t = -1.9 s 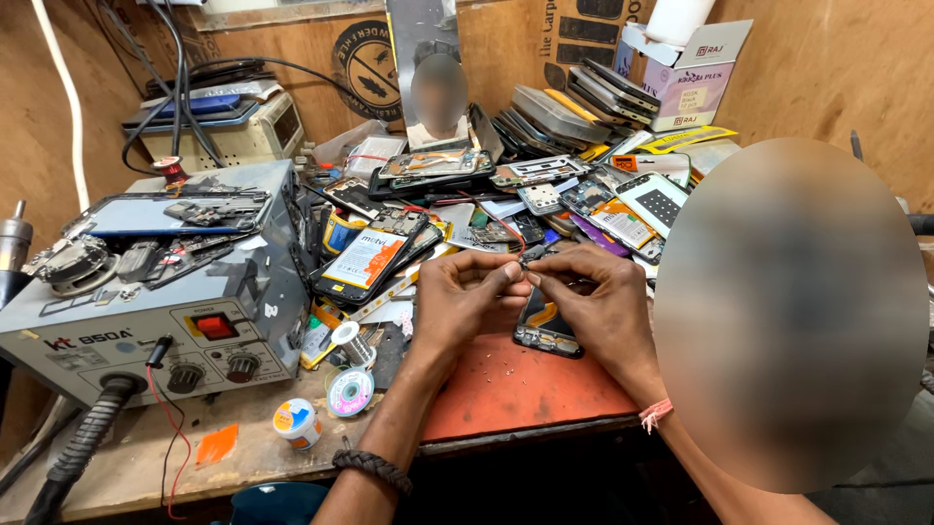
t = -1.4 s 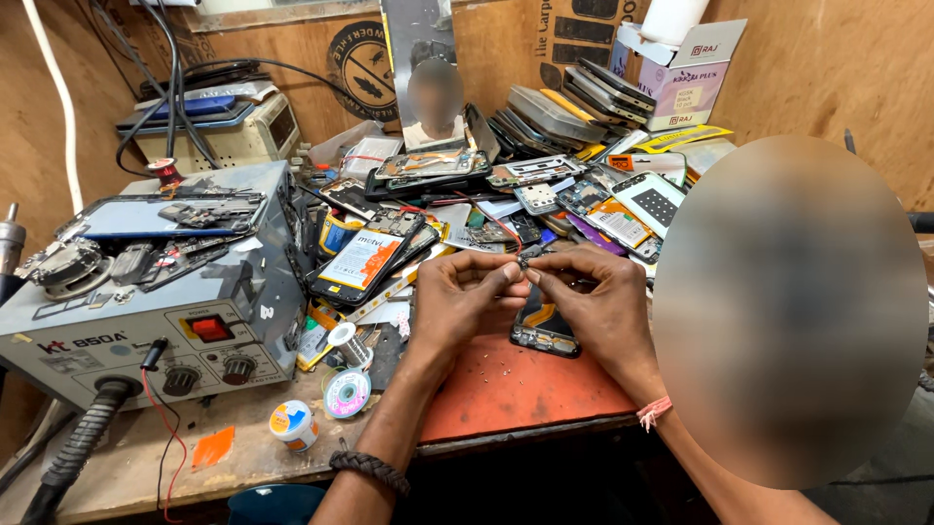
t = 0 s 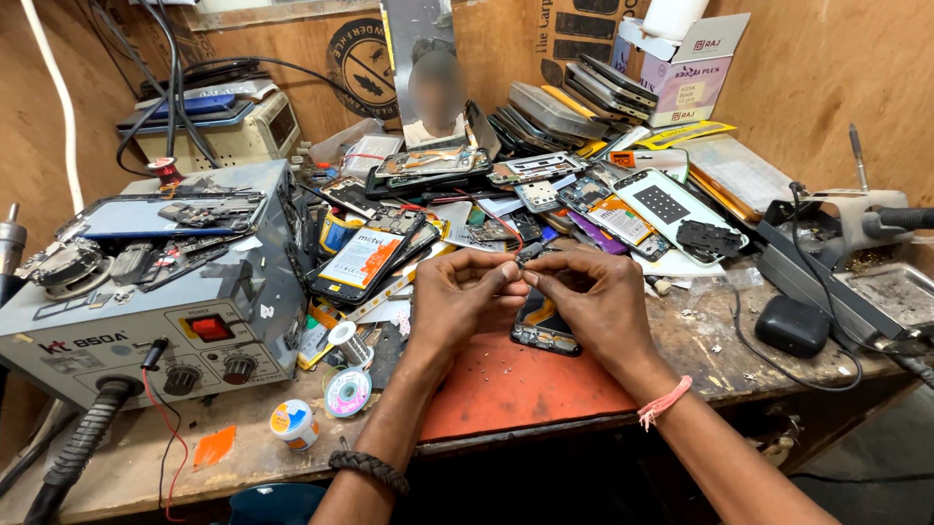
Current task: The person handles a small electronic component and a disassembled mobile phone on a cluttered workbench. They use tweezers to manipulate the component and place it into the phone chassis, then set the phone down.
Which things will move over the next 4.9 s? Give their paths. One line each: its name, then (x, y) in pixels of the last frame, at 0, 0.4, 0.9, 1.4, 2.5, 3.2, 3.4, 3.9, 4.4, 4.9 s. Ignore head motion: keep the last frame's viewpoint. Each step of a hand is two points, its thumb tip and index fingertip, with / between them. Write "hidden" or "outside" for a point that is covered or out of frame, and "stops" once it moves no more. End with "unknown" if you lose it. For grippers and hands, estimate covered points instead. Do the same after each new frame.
right hand: (533, 276)/(531, 264) (534, 273)/(535, 260) (531, 273)/(532, 260) (531, 276)/(530, 263) (536, 275)/(533, 261) (536, 272)/(537, 260) (535, 273)/(536, 262) (536, 272)/(534, 263) (533, 276)/(534, 264) (552, 256)/(546, 248)

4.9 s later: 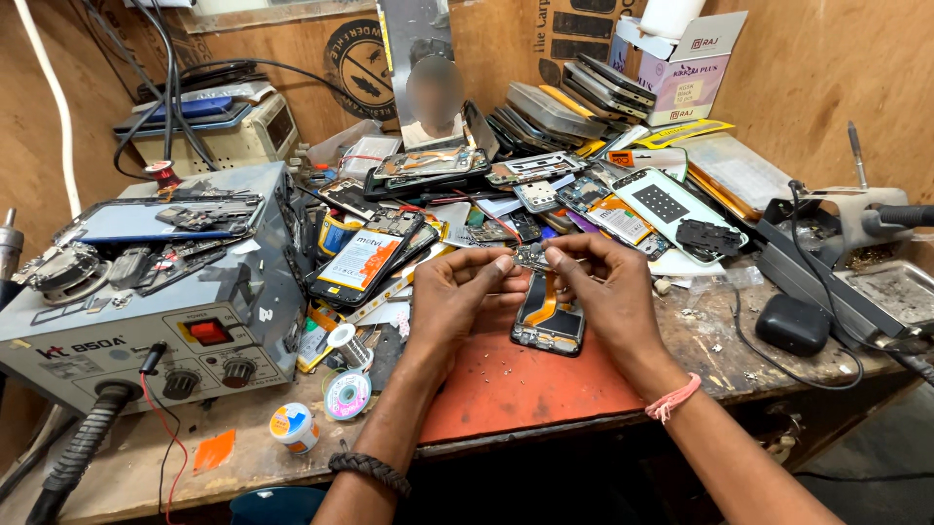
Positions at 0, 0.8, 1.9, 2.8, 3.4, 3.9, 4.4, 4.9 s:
small phone circuit board: (531, 258) (525, 265) (532, 258) (533, 260) (525, 265) (526, 267) (514, 268) (515, 274)
left hand: (505, 260)/(511, 253) (506, 253)/(518, 265) (507, 264)/(514, 265) (436, 236)/(445, 231) (500, 253)/(513, 276) (522, 282)/(523, 276) (497, 264)/(497, 257) (499, 266)/(507, 266)
right hand: (552, 256)/(547, 249) (544, 265)/(539, 259) (553, 257)/(550, 249) (553, 259)/(547, 251) (544, 264)/(541, 257) (537, 268)/(535, 260) (527, 280)/(525, 268) (529, 283)/(526, 272)

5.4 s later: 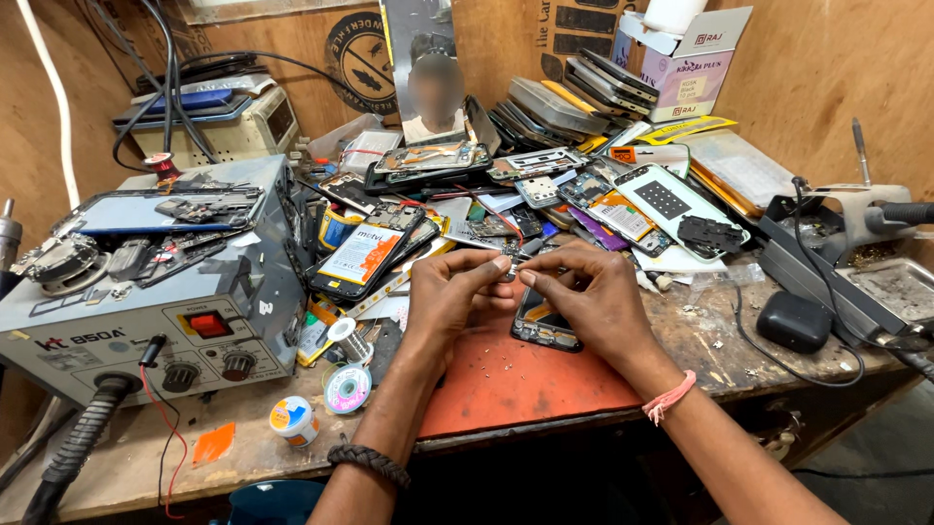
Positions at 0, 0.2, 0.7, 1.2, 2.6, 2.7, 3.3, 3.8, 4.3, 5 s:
small phone circuit board: (515, 268) (515, 268) (515, 269) (519, 264) (512, 276) (512, 276) (516, 283) stops
left hand: (503, 259)/(507, 257) (503, 260)/(507, 258) (506, 261)/(510, 259) (507, 259)/(512, 255) (507, 260)/(529, 267) stops

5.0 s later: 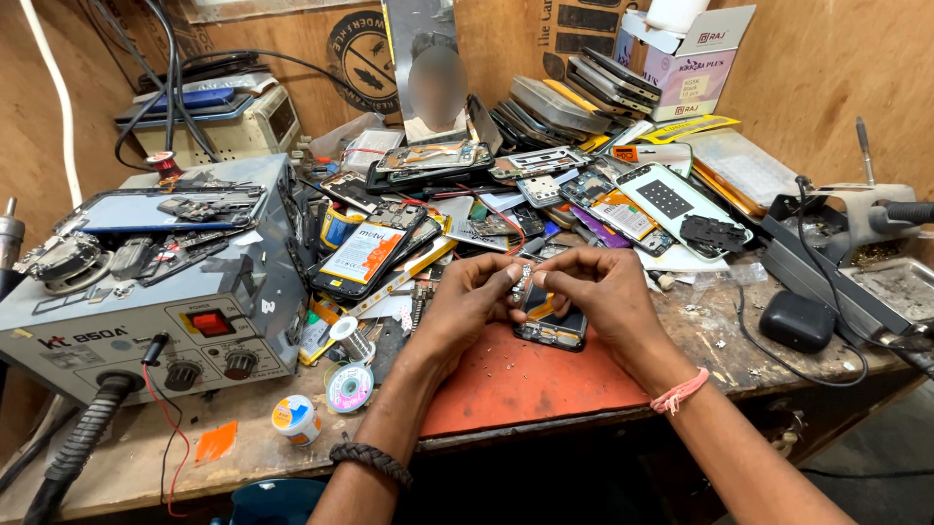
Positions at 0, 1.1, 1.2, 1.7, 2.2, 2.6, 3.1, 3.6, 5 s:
right hand: (541, 279)/(539, 275) (541, 279)/(540, 280) (539, 279)/(537, 278) (536, 278)/(536, 275) (540, 279)/(539, 276) (542, 280)/(541, 282) (542, 277)/(542, 273) (535, 276)/(533, 265) (530, 273)/(524, 265)

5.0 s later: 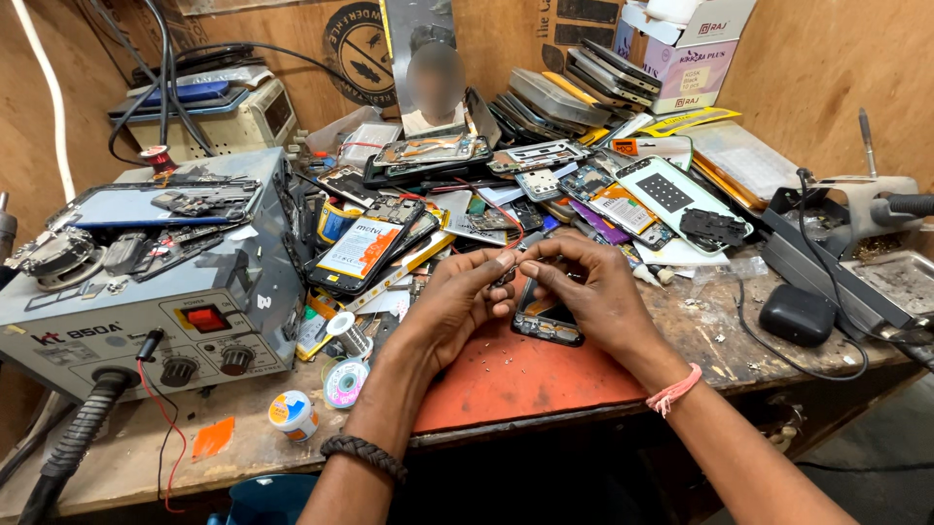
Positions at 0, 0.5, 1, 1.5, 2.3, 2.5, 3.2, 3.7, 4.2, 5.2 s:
small phone circuit board: (506, 274) (505, 275) (505, 275) (512, 273) (517, 257) (519, 262) (520, 269) (520, 276) (511, 273) (521, 269)
left hand: (511, 253)/(519, 265) (507, 252)/(519, 262) (507, 251)/(517, 265) (510, 255)/(520, 255) (507, 246)/(512, 237) (511, 253)/(519, 246) (513, 259)/(520, 256) (514, 262)/(523, 263) (506, 255)/(517, 253) (511, 256)/(518, 254)
right hand: (529, 268)/(523, 260) (529, 270)/(522, 258) (528, 272)/(522, 257) (532, 273)/(525, 262) (541, 261)/(537, 250) (544, 260)/(541, 246) (535, 270)/(535, 256) (533, 275)/(529, 269) (541, 273)/(535, 262) (534, 270)/(534, 259)

